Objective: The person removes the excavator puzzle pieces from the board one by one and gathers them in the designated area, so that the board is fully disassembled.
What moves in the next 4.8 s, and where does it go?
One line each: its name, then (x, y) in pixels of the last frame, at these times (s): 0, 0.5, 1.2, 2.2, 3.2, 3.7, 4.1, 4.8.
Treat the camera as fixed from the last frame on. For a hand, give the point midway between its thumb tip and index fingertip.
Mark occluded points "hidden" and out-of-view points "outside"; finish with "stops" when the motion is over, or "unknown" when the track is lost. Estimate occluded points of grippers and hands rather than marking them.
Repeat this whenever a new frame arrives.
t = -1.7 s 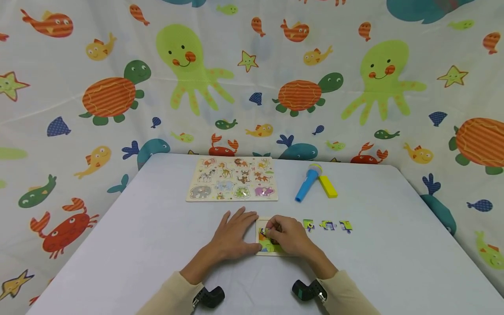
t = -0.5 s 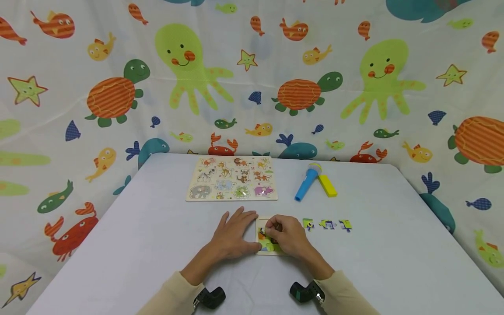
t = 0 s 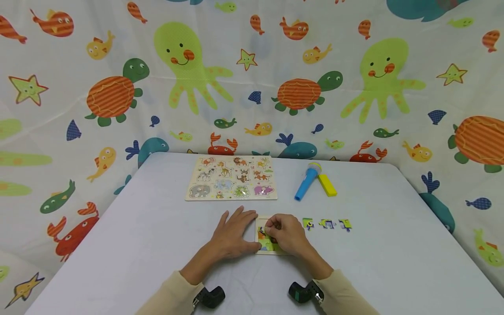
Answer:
green and orange excavator arm puzzle piece: (262, 234) (263, 233) (266, 226) (274, 221) (306, 223) (312, 232) (312, 238) (311, 239)
right hand: (262, 230) (261, 232) (265, 224) (274, 219) (305, 219) (312, 228) (312, 234) (312, 236)

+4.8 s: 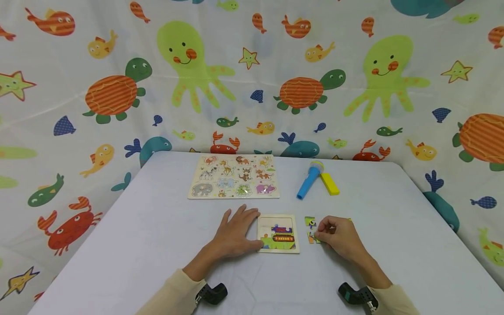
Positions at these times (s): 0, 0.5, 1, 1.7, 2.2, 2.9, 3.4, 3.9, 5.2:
right hand: (314, 235) (314, 234) (313, 234) (315, 219) (306, 212) (287, 214) (274, 224) (271, 232) (273, 232)

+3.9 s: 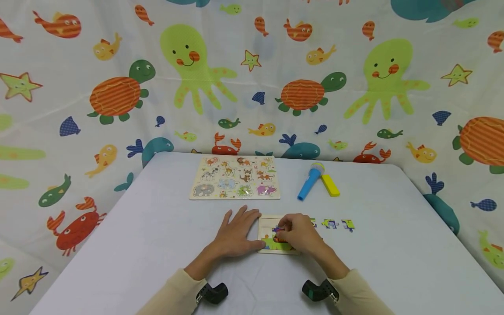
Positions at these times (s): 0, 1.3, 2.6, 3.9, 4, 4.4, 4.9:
purple and red excavator body puzzle piece: (277, 233) (278, 231) (279, 229) (306, 224) (309, 224) (318, 226) (329, 229)
right hand: (272, 232) (274, 233) (276, 226) (303, 221) (307, 222) (316, 223) (327, 225)

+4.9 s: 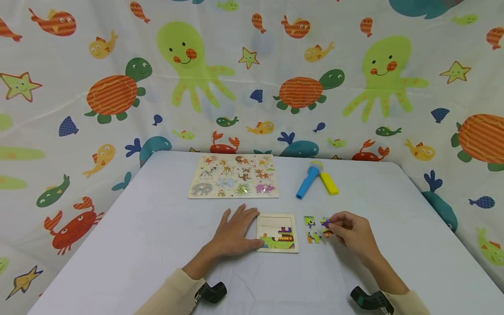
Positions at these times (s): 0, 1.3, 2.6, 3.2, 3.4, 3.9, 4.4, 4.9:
purple and red excavator body puzzle piece: (328, 227) (332, 236) stops
right hand: (325, 224) (330, 232) (331, 235) (331, 236) (332, 235) (332, 221) (315, 218) (289, 226)

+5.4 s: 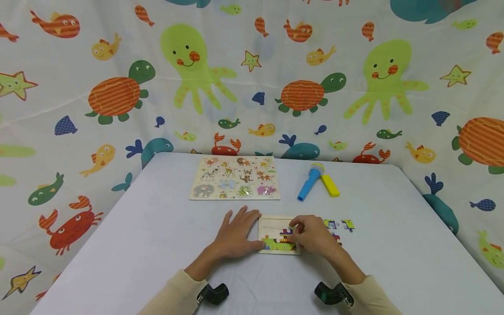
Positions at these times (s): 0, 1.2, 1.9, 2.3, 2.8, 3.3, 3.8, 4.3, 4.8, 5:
purple and red excavator rear puzzle piece: (287, 233) (288, 234) (288, 233) (288, 234) (288, 234) (289, 234) (290, 234) (291, 231) (311, 223) (318, 223)
right hand: (283, 234) (285, 238) (287, 234) (288, 233) (287, 234) (285, 238) (286, 239) (286, 236) (309, 224) (318, 224)

